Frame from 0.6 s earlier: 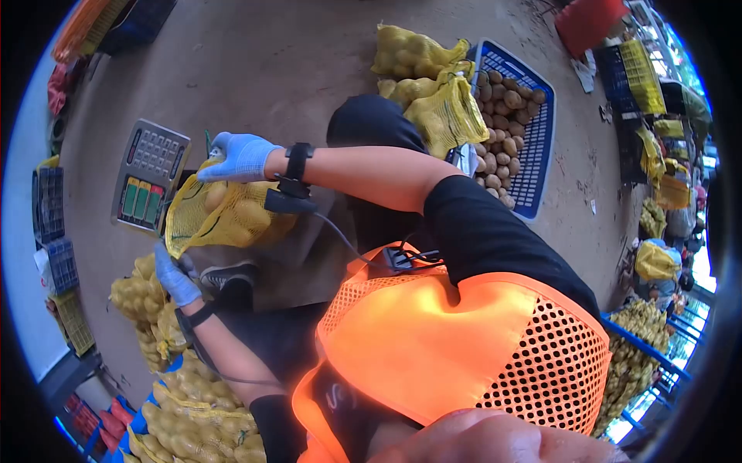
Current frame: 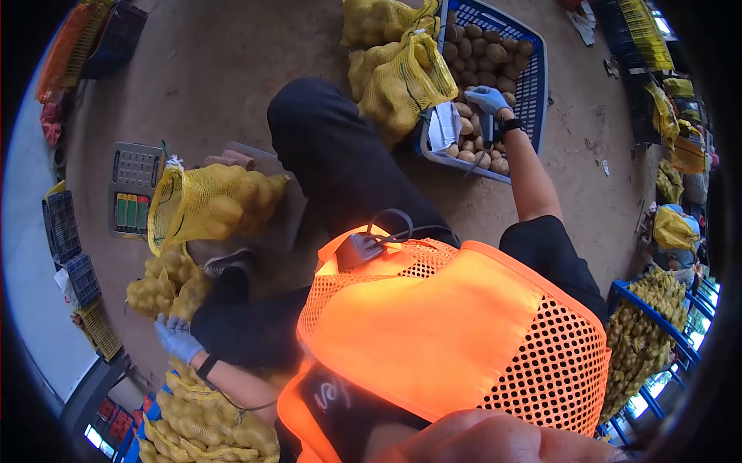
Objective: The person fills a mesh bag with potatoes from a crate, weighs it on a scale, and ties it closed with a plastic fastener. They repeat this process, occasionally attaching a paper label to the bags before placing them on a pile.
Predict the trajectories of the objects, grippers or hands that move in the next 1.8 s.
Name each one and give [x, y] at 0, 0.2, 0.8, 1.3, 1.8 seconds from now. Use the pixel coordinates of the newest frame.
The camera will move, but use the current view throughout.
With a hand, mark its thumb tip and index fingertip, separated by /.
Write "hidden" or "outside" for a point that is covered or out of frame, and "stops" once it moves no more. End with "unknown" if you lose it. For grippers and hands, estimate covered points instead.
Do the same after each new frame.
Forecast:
bundle of white paper labels: [448, 123] [448, 123] [462, 104] [476, 89] [403, 115]
left hand: [154, 321]/[161, 312] [166, 316]/[167, 310] [176, 308]/[174, 305] [201, 284]/[201, 277] [369, 191]/[349, 161]
right hand: [463, 92]/[466, 92] [460, 115]/[468, 110] [464, 101]/[467, 100] [478, 85]/[486, 76] [404, 99]/[412, 74]

